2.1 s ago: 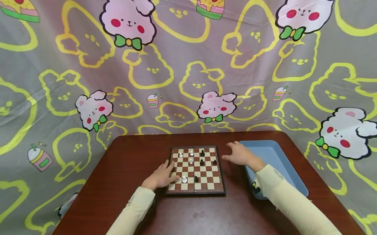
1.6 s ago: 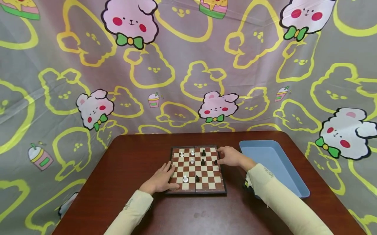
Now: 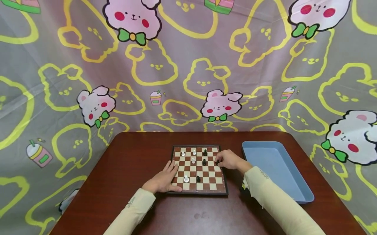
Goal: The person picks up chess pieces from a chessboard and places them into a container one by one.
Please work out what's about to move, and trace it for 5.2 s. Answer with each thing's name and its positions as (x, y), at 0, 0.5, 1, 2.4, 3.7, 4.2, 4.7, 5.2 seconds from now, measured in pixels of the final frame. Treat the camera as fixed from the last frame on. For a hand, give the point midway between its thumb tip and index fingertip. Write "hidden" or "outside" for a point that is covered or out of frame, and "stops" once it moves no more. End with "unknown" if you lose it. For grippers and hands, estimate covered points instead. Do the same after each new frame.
black chess piece: (217, 162) (218, 162) (220, 159) (252, 149) (258, 154) (261, 153) (265, 152) (265, 152)
right hand: (216, 165) (217, 164) (218, 161) (250, 150) (254, 152) (237, 152) (222, 158) (212, 159)

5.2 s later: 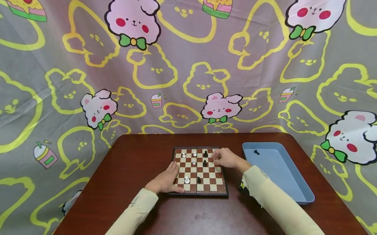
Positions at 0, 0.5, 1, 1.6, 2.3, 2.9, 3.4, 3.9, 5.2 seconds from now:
black chess piece: (205, 163) (205, 163) (205, 163) (206, 163) (217, 155) (236, 155) (248, 151) (259, 153) (263, 161)
right hand: (212, 160) (207, 162) (203, 163) (204, 165) (216, 157) (232, 154) (246, 153) (257, 154) (266, 157)

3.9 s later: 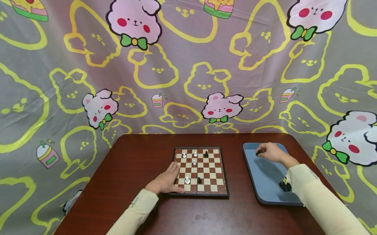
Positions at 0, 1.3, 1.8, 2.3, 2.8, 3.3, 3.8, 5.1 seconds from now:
black chess piece: (259, 153) (263, 161) stops
right hand: (257, 154) (266, 157) (257, 152) (240, 152) (223, 154) (213, 155) (207, 154) (205, 156)

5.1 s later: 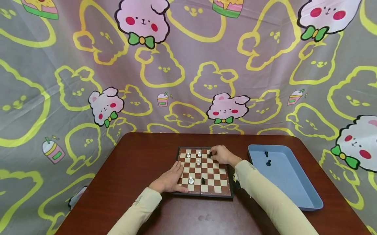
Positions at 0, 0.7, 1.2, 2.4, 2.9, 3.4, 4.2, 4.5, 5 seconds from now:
black chess piece: (210, 155) (211, 156) (211, 157) (223, 150) (236, 150) (251, 149) (263, 154) (264, 156) (260, 166)
right hand: (210, 156) (211, 156) (211, 157) (222, 152) (236, 151) (250, 150) (262, 156) stops

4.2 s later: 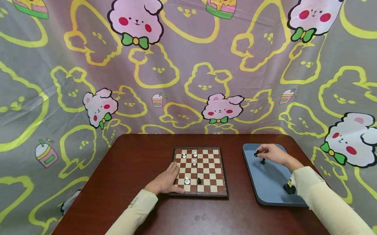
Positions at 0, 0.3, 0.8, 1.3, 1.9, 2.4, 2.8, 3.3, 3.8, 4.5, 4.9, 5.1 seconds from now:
black chess piece: (257, 153) (258, 155) (254, 166) stops
black chess piece: (199, 181) (199, 181) (199, 181) (199, 181) (199, 181) (199, 181) (199, 181) (199, 181) (200, 180) (200, 178) (205, 173) (209, 168)
right hand: (256, 154) (257, 156) (258, 157) (253, 158) (231, 165) (219, 170) (209, 172) (200, 178) (199, 183) (198, 181) (202, 176) (206, 171)

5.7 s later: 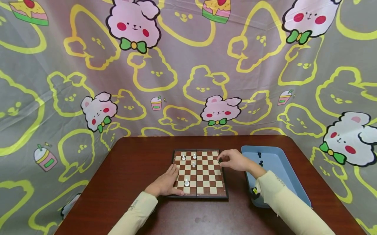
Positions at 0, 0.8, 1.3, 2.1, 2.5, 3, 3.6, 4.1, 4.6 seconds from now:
black chess piece: (221, 160) (234, 157) (246, 157) (266, 158) (270, 159) (264, 164) stops
right hand: (218, 163) (231, 160) (244, 159) (263, 160) (267, 162) (268, 161) (253, 159) (236, 163) (215, 171)

